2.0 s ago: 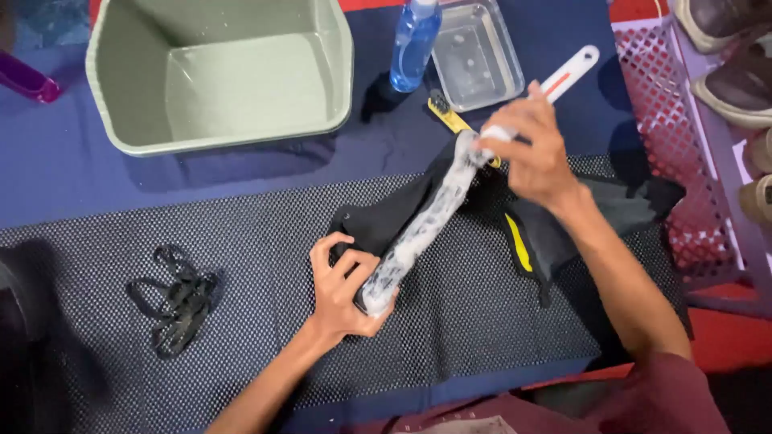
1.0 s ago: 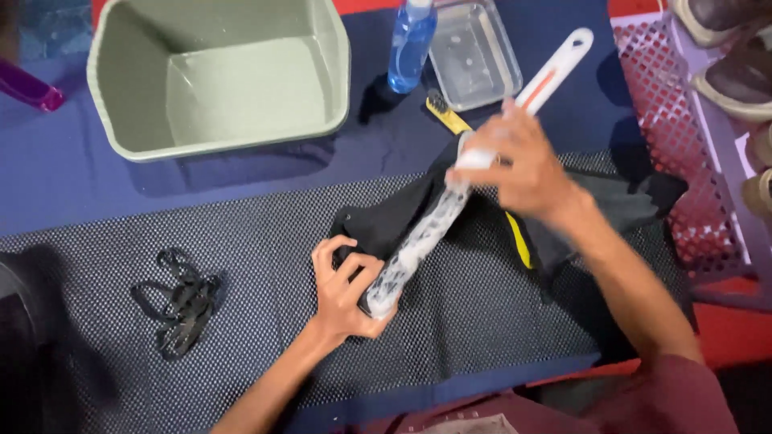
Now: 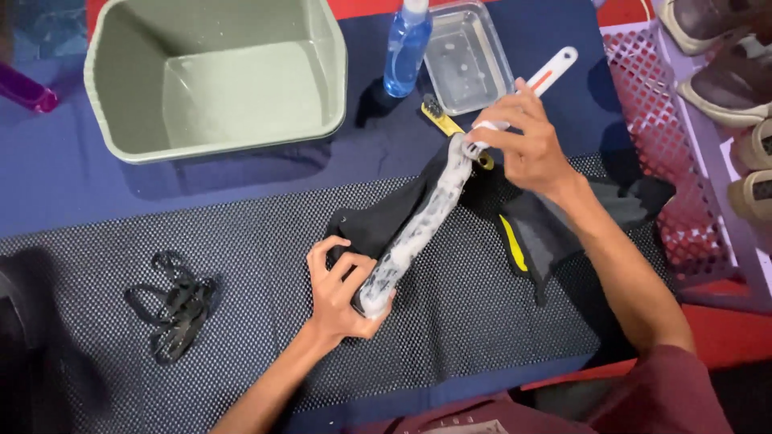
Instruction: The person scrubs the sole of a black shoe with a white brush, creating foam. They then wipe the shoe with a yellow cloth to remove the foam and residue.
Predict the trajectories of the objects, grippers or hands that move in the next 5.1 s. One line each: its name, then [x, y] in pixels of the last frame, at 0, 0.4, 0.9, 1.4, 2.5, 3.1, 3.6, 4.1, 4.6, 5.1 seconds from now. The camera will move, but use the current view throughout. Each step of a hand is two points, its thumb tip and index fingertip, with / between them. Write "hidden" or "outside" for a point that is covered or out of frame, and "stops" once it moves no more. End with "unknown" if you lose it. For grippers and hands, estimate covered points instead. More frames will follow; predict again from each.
white brush with orange stripe: [522, 99] [522, 122] [525, 123] [526, 124] [508, 160] [491, 198] [511, 173] [487, 193] [485, 222] [529, 181]
right hand: [499, 123]/[466, 141] [476, 175]/[441, 200] [457, 183]/[442, 198] [453, 198]/[438, 193] [433, 233]/[416, 241] [408, 265]/[396, 268] [415, 222]/[419, 220] [398, 254]/[394, 257] [397, 272]/[393, 285] [434, 222]/[434, 232]

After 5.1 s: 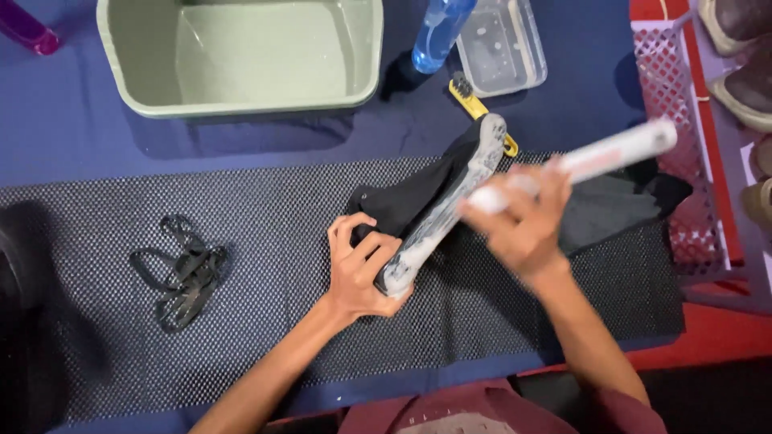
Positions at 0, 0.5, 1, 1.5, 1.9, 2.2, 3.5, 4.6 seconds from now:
white brush with orange stripe: [572, 166] [567, 156] [543, 171] [579, 124] [558, 170] [571, 145] [509, 224] [551, 169]
right hand: [466, 202]/[464, 213] [459, 207]/[458, 210] [447, 231]/[431, 243] [492, 161]/[475, 160] [466, 199]/[462, 206] [479, 184]/[470, 193] [413, 269]/[409, 271] [459, 203]/[444, 202]

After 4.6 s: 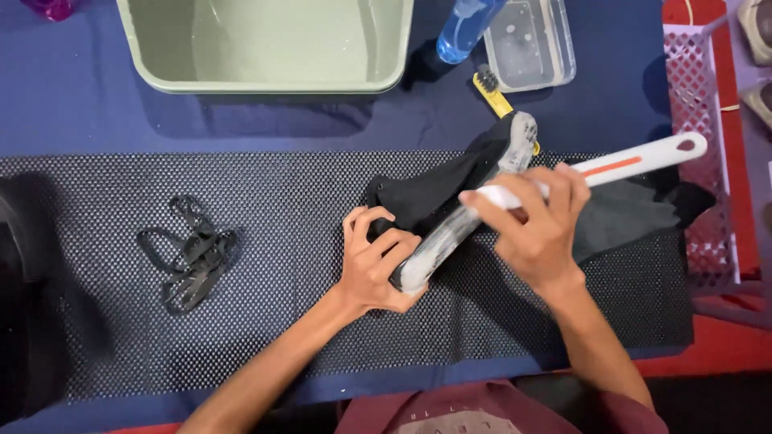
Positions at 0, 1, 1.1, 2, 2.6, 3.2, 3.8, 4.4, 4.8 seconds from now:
black shoe: [443, 200] [446, 202] [446, 202] [449, 204] [449, 201] [492, 195] [493, 187] [489, 192] [494, 196]
white brush with orange stripe: [587, 172] [594, 190] [635, 154] [640, 174] [608, 196] [653, 196] [624, 205] [600, 241] [612, 224]
left hand: [430, 275]/[421, 248] [429, 276]/[422, 250] [429, 273]/[425, 248] [433, 278]/[426, 252] [434, 274]/[425, 251] [480, 269]/[478, 246] [483, 257]/[484, 226] [472, 269]/[477, 237] [485, 266]/[482, 241]
right hand: [486, 202]/[469, 200] [501, 216]/[460, 211] [548, 171]/[502, 160] [545, 186]/[502, 162] [520, 207]/[477, 192] [566, 199]/[525, 185] [560, 195]/[531, 173] [519, 246]/[495, 248] [493, 245]/[491, 248]

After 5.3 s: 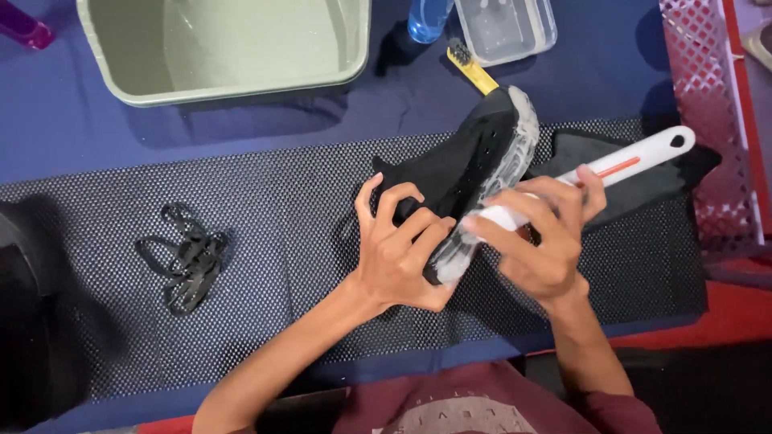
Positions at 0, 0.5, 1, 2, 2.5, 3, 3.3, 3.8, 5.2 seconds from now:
black shoe: [458, 181] [455, 182] [454, 181] [454, 181] [456, 182] [454, 182] [454, 181] [454, 180] [441, 198]
white brush with orange stripe: [579, 180] [573, 192] [571, 214] [558, 205] [584, 174] [595, 152] [600, 143] [604, 146] [586, 182]
left hand: [454, 253]/[451, 225] [454, 252]/[446, 228] [456, 264]/[446, 231] [459, 263]/[446, 228] [453, 253]/[450, 226] [451, 249]/[448, 227] [454, 252]/[446, 227] [449, 251]/[444, 227] [421, 292]/[424, 252]
right hand: [497, 208]/[463, 223] [460, 247]/[469, 242] [435, 280]/[435, 290] [488, 206]/[469, 205] [476, 224]/[486, 222] [518, 186]/[502, 183] [536, 168]/[506, 170] [506, 187]/[501, 191] [479, 232]/[460, 227]

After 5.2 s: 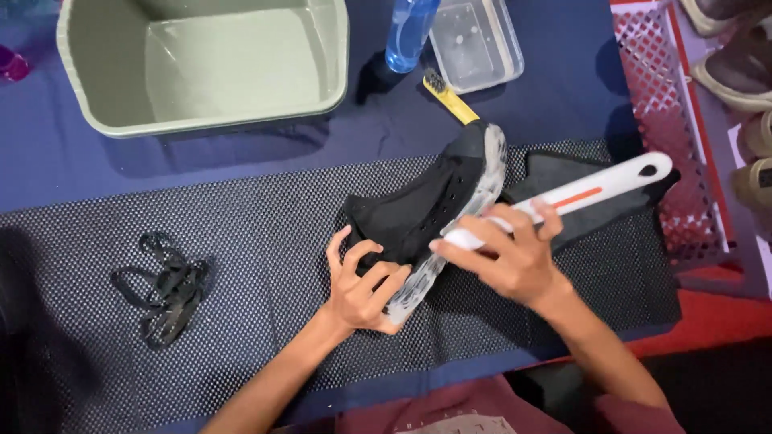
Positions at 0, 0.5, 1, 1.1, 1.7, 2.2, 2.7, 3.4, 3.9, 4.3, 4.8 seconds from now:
white brush with orange stripe: [556, 203] [583, 166] [581, 189] [583, 177] [587, 162] [540, 230] [567, 210] [547, 228] [569, 174] [558, 200] [584, 137]
left hand: [405, 314]/[408, 273] [405, 299]/[406, 273] [405, 306]/[408, 272] [404, 307]/[406, 271] [405, 305]/[407, 273] [406, 303]/[404, 271] [409, 305]/[404, 266] [405, 286]/[396, 263] stops
right hand: [459, 253]/[441, 248] [496, 195]/[477, 193] [484, 219]/[465, 220] [507, 200]/[473, 190] [504, 184]/[472, 175] [442, 259]/[419, 259] [467, 229]/[459, 232] [457, 241]/[436, 247] [504, 186]/[481, 179] [477, 229]/[453, 232] [528, 155]/[494, 149]

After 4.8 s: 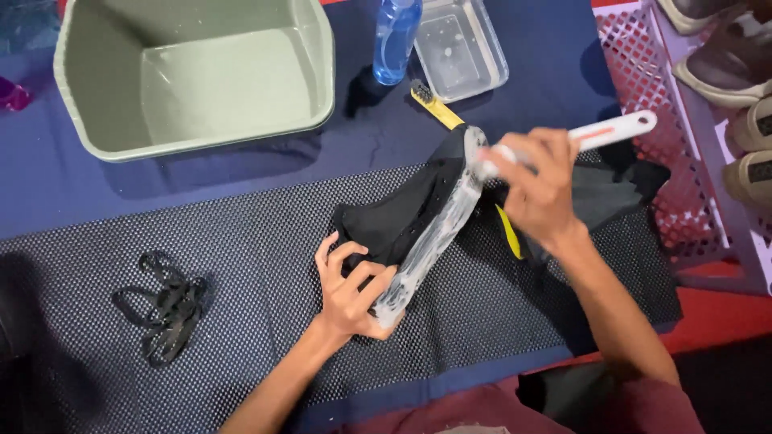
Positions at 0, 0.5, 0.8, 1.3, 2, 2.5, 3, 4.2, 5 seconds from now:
white brush with orange stripe: [566, 142] [571, 132] [574, 123] [558, 131] [551, 90] [555, 113] [560, 110] [561, 141] [547, 178]
left hand: [399, 291]/[397, 276] [397, 307]/[399, 276] [400, 319]/[400, 276] [400, 293]/[394, 272] stops
right hand: [513, 162]/[479, 157] [502, 167]/[469, 173] [514, 157]/[476, 164] [501, 158]/[477, 163] [503, 108]/[468, 113] [496, 152]/[479, 147] [494, 145]/[476, 155] [491, 184]/[464, 193] [465, 222]/[441, 232]

